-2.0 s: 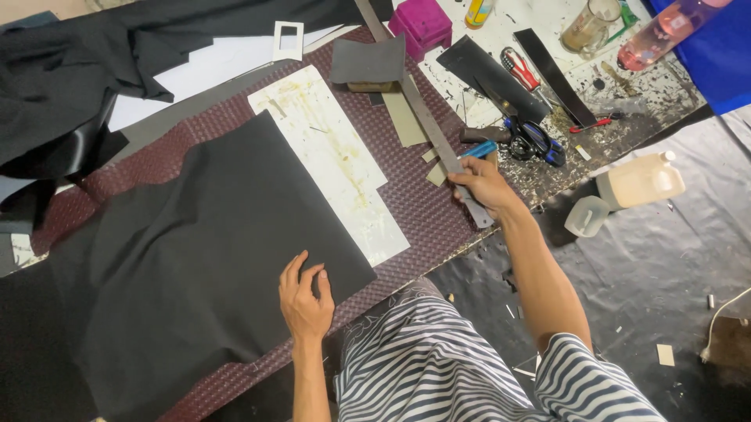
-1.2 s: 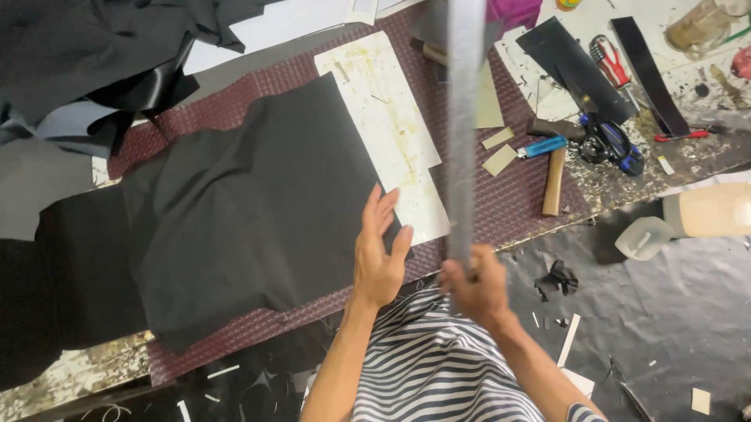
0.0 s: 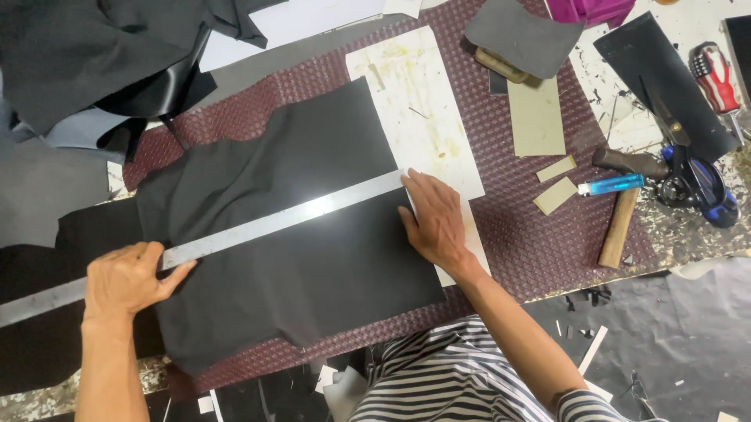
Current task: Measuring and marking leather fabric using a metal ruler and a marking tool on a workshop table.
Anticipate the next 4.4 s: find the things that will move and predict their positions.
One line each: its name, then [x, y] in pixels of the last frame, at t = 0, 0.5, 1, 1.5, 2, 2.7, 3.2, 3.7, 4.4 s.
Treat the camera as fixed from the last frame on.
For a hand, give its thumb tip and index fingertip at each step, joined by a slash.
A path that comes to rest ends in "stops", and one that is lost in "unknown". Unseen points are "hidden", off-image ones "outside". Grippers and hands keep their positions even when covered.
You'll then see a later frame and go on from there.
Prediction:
long metal ruler: [194, 249] [222, 229] [217, 228] [220, 225] [322, 159] [520, 176] [513, 164] [498, 151] [492, 151]
black fabric sheet: [282, 229] [282, 229] [282, 229] [282, 229] [282, 229] [272, 228] [256, 242] [258, 214] [268, 233]
left hand: [190, 259]/[151, 262] [316, 220]/[319, 201] [307, 207]/[318, 202] [313, 204]/[317, 192] [329, 196]/[304, 164] [374, 222]/[324, 172] [363, 268]/[310, 205] [361, 261]/[317, 201] [355, 253]/[312, 202]
right hand: [406, 205]/[406, 176] [395, 207]/[399, 173] [394, 205]/[400, 176] [395, 202]/[404, 177] [365, 269]/[358, 234] [524, 162]/[543, 189] [515, 151]/[543, 158] [502, 141]/[523, 132] [692, 181]/[714, 147]

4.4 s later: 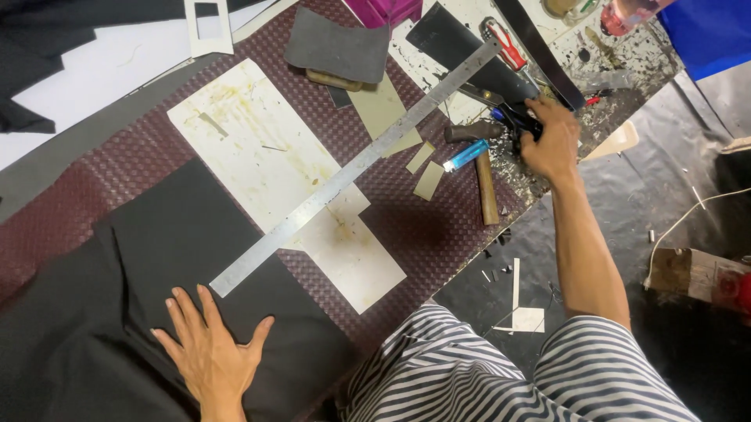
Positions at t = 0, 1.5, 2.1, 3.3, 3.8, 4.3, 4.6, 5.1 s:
long metal ruler: [361, 164] [361, 164] [365, 165] [373, 172] [334, 197] stops
thin yellow marking tool: hidden [478, 97] [352, 170] [361, 198] [273, 359] [263, 384] [259, 412] [253, 412]
black-handled scissors: [507, 114] [490, 111] [477, 142] [477, 142] hidden hidden hidden hidden
left hand: [271, 320]/[198, 288] [255, 318]/[203, 293] [258, 317]/[202, 291] [269, 322]/[211, 305] [241, 327]/[208, 306] outside outside outside
right hand: [524, 133]/[527, 101] [475, 103]/[476, 96] [360, 184]/[345, 163] [365, 202]/[338, 178] [266, 358]/[248, 356] [254, 372]/[248, 371] [244, 387]/[244, 388] [239, 390]/[243, 390]

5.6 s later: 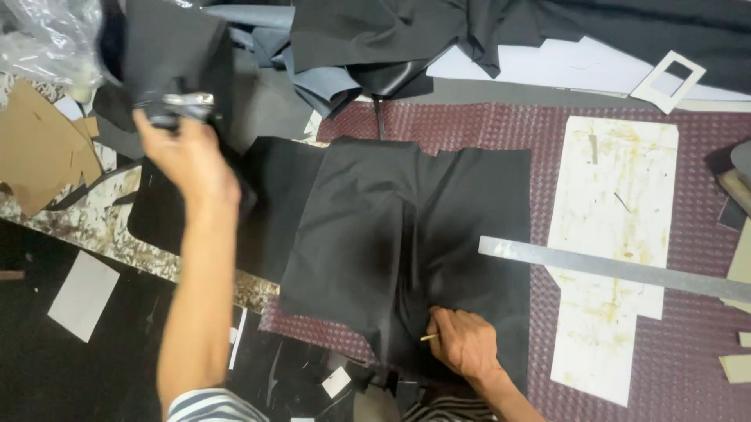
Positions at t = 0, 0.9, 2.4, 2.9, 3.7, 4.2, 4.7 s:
long metal ruler: [628, 271] [652, 286] [672, 286] [679, 275] [690, 295] [584, 310] [553, 308]
thin yellow marking tool: [431, 336] hidden [616, 261] hidden hidden hidden hidden
black leather bag: [174, 82] [325, 146] [331, 130] [329, 134] [327, 125] [328, 131] [333, 135]
left hand: [201, 106]/[160, 84] [325, 229]/[327, 218] [323, 192]/[310, 182] [326, 183]/[319, 179] [342, 187]/[324, 188] [324, 207]/[315, 218] [339, 213]/[326, 210]
right hand: [437, 319]/[433, 316] [595, 299]/[591, 263] [617, 271]/[606, 257] [648, 259]/[649, 262] [707, 286]/[696, 302] [561, 273]/[568, 312] [530, 275]/[543, 311]

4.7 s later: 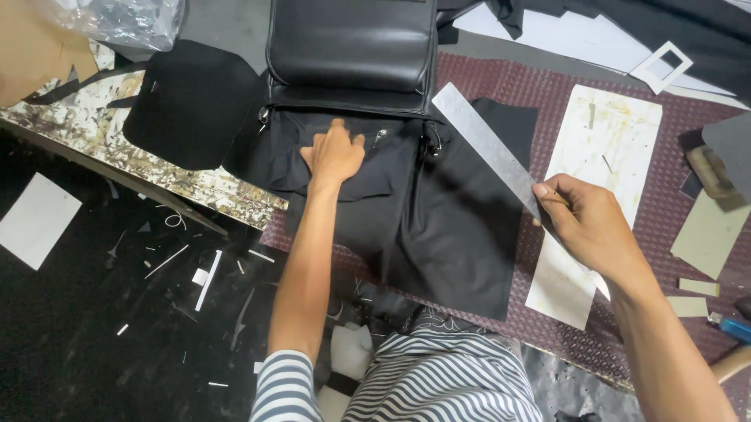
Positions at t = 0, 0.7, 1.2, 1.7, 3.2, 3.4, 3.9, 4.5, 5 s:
long metal ruler: [552, 217] [536, 224] [520, 234] [521, 240] [447, 258] [450, 252] [449, 260] [441, 258] [440, 253]
black leather bag: [352, 70] [349, 76] [351, 80] [350, 81] [361, 80] [380, 79] [376, 88] stops
left hand: [357, 137]/[343, 135] [353, 143]/[356, 150] [324, 128]/[325, 134] [323, 125]/[324, 132] [352, 125]/[355, 134] [385, 128]/[384, 139] [381, 138]/[381, 152] [387, 159]/[384, 156] [388, 153]/[386, 147]
right hand: [537, 188]/[542, 220] [528, 202]/[528, 229] [507, 211]/[515, 238] [509, 221]/[511, 241] [427, 218]/[431, 236] [433, 209]/[435, 227] [435, 217]/[433, 230] [428, 219]/[428, 232] [426, 216]/[424, 228]

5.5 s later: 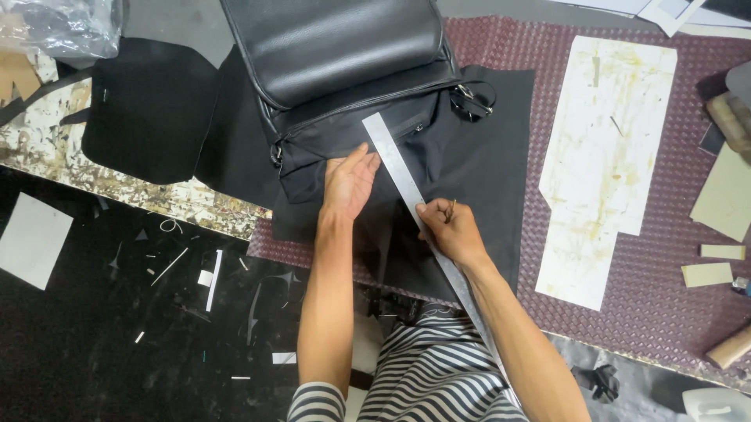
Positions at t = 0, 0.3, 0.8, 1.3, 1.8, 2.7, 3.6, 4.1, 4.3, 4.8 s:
long metal ruler: [438, 249] [437, 247] [436, 248] [438, 248] [479, 257] [700, 299] [696, 353] [739, 295] [710, 244] [674, 206]
black fabric sheet: [399, 205] [399, 205] [399, 205] [399, 205] [399, 205] [399, 205] [399, 205] [399, 205] [399, 205] [399, 168]
thin yellow marking tool: [452, 210] [450, 209] [447, 209] [445, 211] [533, 248] outside outside [713, 279] [628, 219] [589, 202]
black leather bag: [343, 70] [341, 69] [339, 69] [339, 69] [339, 40] hidden hidden hidden hidden hidden
left hand: [368, 146]/[364, 136] [368, 148]/[365, 140] [365, 146]/[361, 148] [364, 147]/[357, 151] [329, 110]/[348, 117] unknown
right hand: [419, 209]/[418, 222] [419, 210]/[418, 222] [418, 210]/[419, 222] [417, 209]/[420, 224] [466, 231]/[466, 245] [705, 308]/[689, 321] [710, 336]/[692, 346] [666, 259]/[697, 284] [614, 209]/[637, 222] [573, 191]/[594, 195]

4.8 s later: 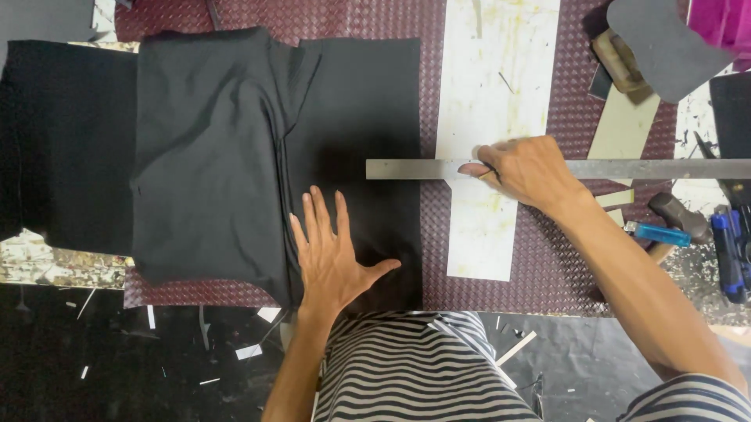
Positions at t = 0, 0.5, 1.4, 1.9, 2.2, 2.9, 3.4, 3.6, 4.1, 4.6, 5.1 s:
long metal ruler: [563, 169] [557, 166] [560, 166] [563, 167] [565, 167] [575, 168] [572, 168] [571, 168] [573, 168] [583, 166] [581, 167]
thin yellow marking tool: [485, 173] [496, 173] [525, 174] [534, 175] [540, 172] [557, 178] [559, 176] [557, 176] [560, 172] [566, 173] [567, 170]
left hand: [402, 263]/[341, 192] [400, 220]/[368, 170] [398, 219]/[369, 170] [399, 223]/[381, 174] [402, 225]/[384, 174] [412, 225]/[390, 170] [411, 225]/[390, 169] [411, 225]/[391, 168] [412, 223]/[391, 168] [413, 216]/[399, 172] [413, 216]/[397, 171]
right hand: [466, 165]/[490, 164] [482, 177]/[485, 147] [534, 181]/[528, 150] [552, 187]/[542, 153] [557, 187]/[549, 156] [568, 182]/[559, 159] [568, 182]/[558, 159] [568, 182]/[558, 160] [561, 183]/[558, 160] [553, 180]/[556, 158] [552, 180]/[555, 157]

